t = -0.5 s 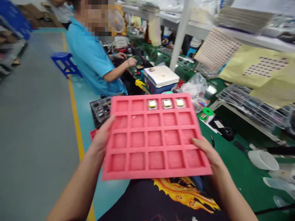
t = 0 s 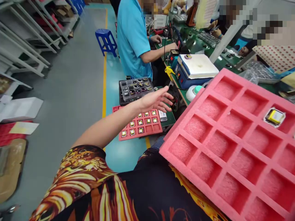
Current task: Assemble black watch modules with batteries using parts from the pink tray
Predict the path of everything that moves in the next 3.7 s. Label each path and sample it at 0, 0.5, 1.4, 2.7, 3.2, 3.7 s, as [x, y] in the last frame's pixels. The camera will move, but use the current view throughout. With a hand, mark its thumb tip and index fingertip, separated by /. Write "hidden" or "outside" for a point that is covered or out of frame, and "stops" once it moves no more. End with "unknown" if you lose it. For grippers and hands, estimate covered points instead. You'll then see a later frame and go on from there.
mostly empty pink foam tray: [204, 147] [230, 164] [212, 159] [227, 166] stops
watch module with yellow-edged battery: [216, 110] [246, 124] [238, 130] [213, 97] [150, 125] [149, 122]
left hand: [170, 84]/[173, 99] [218, 95]/[209, 97] [236, 130]/[241, 129] [208, 103]/[213, 100] [149, 129]/[150, 128] [150, 126]/[150, 124]

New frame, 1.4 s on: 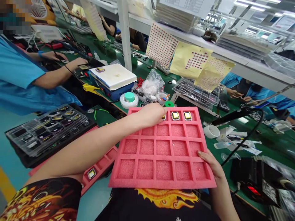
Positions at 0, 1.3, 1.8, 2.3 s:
mostly empty pink foam tray: [162, 148] [175, 143] stops
watch module with yellow-edged battery: [163, 116] [119, 106] [98, 158] [94, 155]
left hand: [161, 117]/[164, 114] [120, 113]/[119, 109] [99, 164]/[99, 161] [98, 160]/[96, 157]

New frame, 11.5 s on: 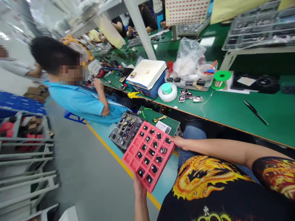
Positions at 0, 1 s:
right hand: [167, 138]/[167, 142] [174, 134]/[175, 137]

